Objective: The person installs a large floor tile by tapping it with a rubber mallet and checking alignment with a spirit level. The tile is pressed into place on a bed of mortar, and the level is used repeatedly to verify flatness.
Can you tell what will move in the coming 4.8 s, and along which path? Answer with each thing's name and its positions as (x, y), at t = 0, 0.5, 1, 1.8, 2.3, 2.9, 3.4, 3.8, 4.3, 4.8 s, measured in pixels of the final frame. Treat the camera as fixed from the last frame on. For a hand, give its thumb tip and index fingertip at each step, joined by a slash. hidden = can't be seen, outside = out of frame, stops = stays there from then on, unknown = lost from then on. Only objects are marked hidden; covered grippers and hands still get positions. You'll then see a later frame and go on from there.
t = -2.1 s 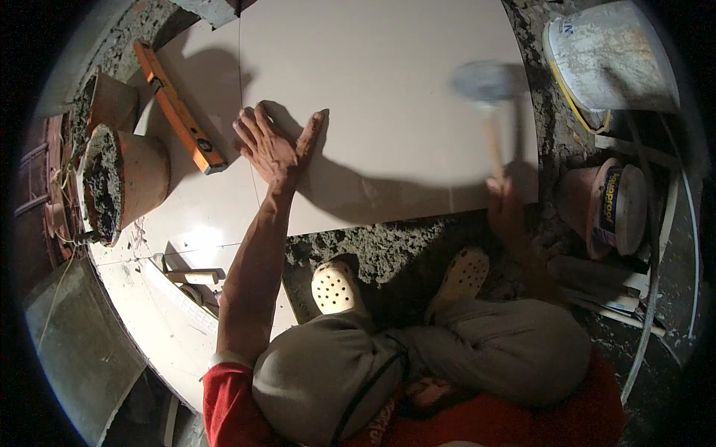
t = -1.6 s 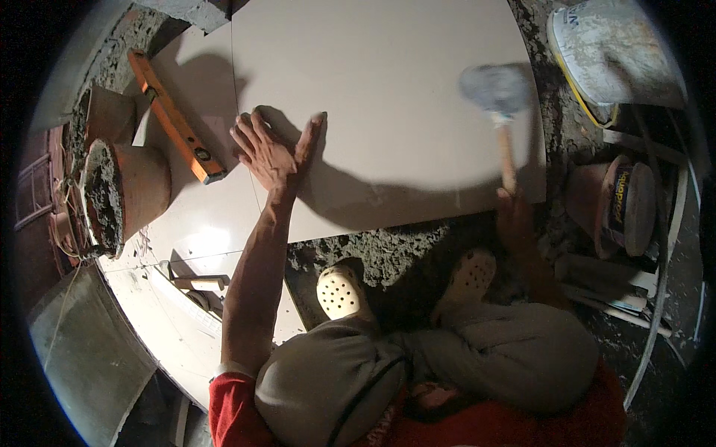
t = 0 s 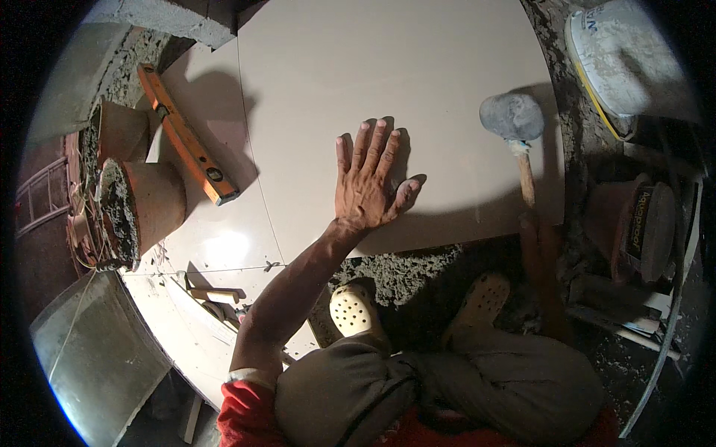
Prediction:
rubber mallet with wooden handle: (518, 142) (529, 151) (544, 141) (538, 146) (521, 114) (553, 63) (615, 84) (571, 74) (602, 88) (613, 87)
left hand: (413, 178)/(397, 129) (395, 125)/(406, 85) (408, 190)/(404, 142) (407, 195)/(404, 150) (427, 191)/(411, 131) (456, 179)/(410, 118) stops
right hand: (530, 226)/(528, 219) (531, 232)/(530, 226) (530, 223)/(533, 212) (528, 220)/(532, 202) (519, 203)/(521, 189) (549, 158)/(546, 157) (569, 167)/(563, 164) (554, 179)/(553, 170) (566, 182)/(557, 185) (555, 165)/(559, 157)

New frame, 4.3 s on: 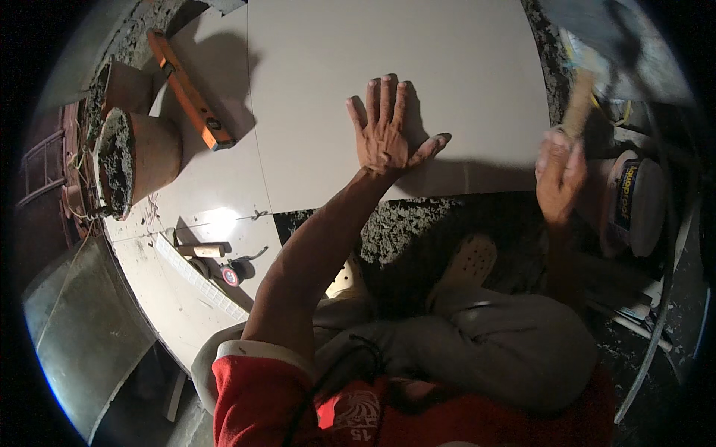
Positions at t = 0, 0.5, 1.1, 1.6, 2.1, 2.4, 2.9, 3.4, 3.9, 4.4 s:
rubber mallet with wooden handle: (586, 65) (598, 64) (597, 26) (610, 29) outside outside (582, 46) (613, 105) (542, 89) (585, 109)
right hand: (551, 149)/(543, 155) (541, 133)/(545, 129) (557, 90)/(542, 90) (543, 67)/(533, 66) (474, 43)/(482, 40) (513, 45)/(504, 44) (551, 106)/(547, 100) (554, 152)/(556, 142) (536, 177)/(537, 169) (579, 171)/(587, 161)

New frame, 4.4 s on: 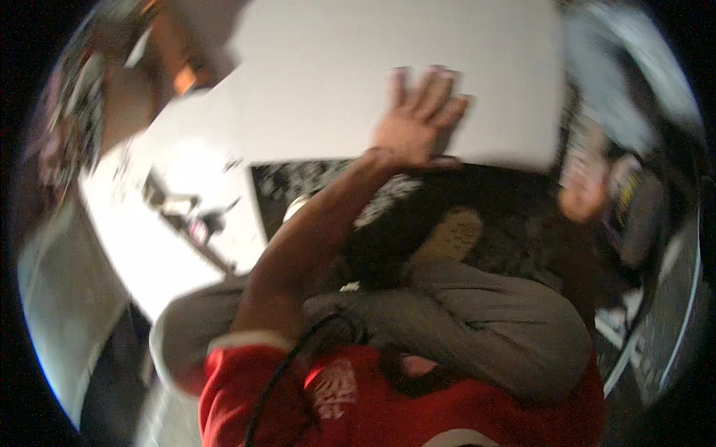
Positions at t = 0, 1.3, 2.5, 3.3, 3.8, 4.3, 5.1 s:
rubber mallet with wooden handle: (599, 106) outside (549, 1) (538, 89) (585, 108) (557, 63) (454, 4)
left hand: (458, 161)/(467, 96) (457, 156)/(466, 95) (447, 158)/(463, 92) (448, 157)/(464, 92) (453, 156)/(466, 86) (456, 148)/(454, 73) (302, 32)/(257, 31)
right hand: (580, 165)/(590, 157) (542, 44)/(543, 51) (535, 58)/(539, 61) (529, 153)/(523, 153) (530, 190)/(527, 187) (536, 141)/(531, 144) (479, 66)/(487, 64)

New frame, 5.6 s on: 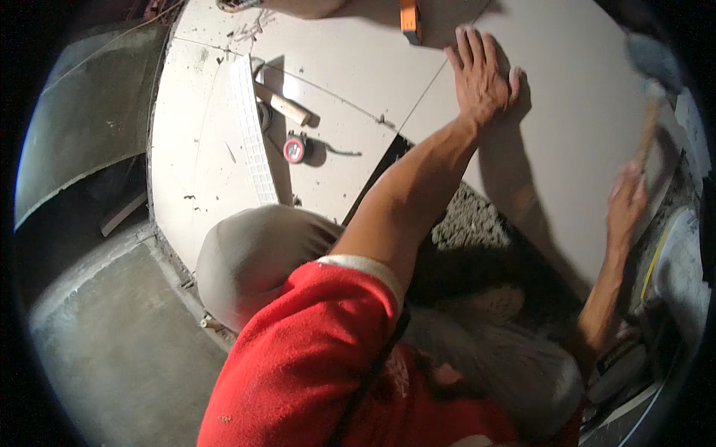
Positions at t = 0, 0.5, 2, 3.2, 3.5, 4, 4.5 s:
rubber mallet with wooden handle: (654, 92) hidden (631, 125) (635, 162) (660, 182) (555, 330) (547, 327)
left hand: (516, 72)/(481, 33) (516, 67)/(484, 28) (493, 73)/(477, 28) (487, 193)/(510, 167) (485, 198)/(511, 165) (473, 191)/(499, 159) (472, 188)/(498, 157)
right hand: (627, 174)/(619, 173) (651, 164)/(635, 161) (604, 179)/(584, 182) (622, 209)/(617, 205) (633, 241)/(638, 229) (565, 361)/(583, 352) (562, 360)/(579, 349)

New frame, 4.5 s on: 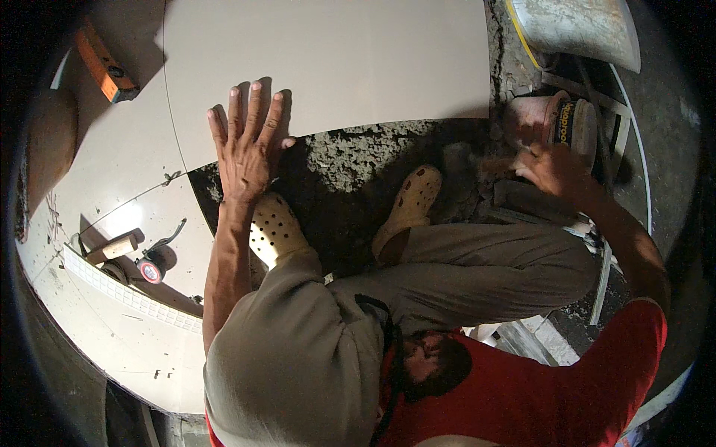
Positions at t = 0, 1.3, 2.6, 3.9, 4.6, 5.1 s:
rubber mallet with wooden handle: (481, 167) outside outside (412, 152) (395, 118) outside
left hand: (292, 138)/(282, 93) (303, 144)/(283, 69) (244, 60)/(200, 49) (247, 47)/(197, 38) (247, 50)/(199, 40) (238, 84)/(193, 74)
right hand: (524, 177)/(528, 155) outside (398, 8)/(405, 14) (474, 133)/(462, 111) (433, 117)/(425, 91) (308, 44)/(329, 28)

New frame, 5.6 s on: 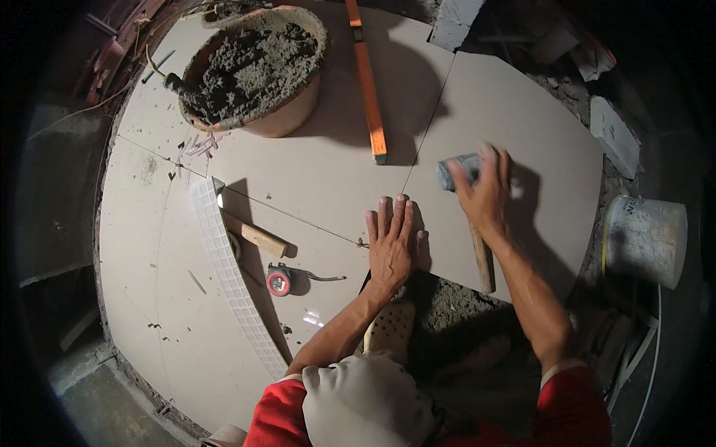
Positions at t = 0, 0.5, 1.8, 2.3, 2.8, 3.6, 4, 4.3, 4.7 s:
orange spirit level: (367, 80) (382, 75) (528, 109) stops
left hand: (417, 233)/(407, 202) (421, 239)/(409, 205) (397, 237)/(386, 202) (396, 236)/(386, 202) (397, 234)/(385, 200) (397, 236)/(385, 202) (396, 236)/(384, 202) (394, 237)/(385, 202) (401, 235)/(390, 201)
right hand: (450, 166)/(473, 146) (375, 61)/(389, 60) (561, 136)/(563, 120) (559, 136)/(563, 118) (586, 187)/(600, 174) (583, 198)/(590, 190) (583, 196)/(590, 190) (551, 138)/(559, 134) (533, 92)/(533, 102)

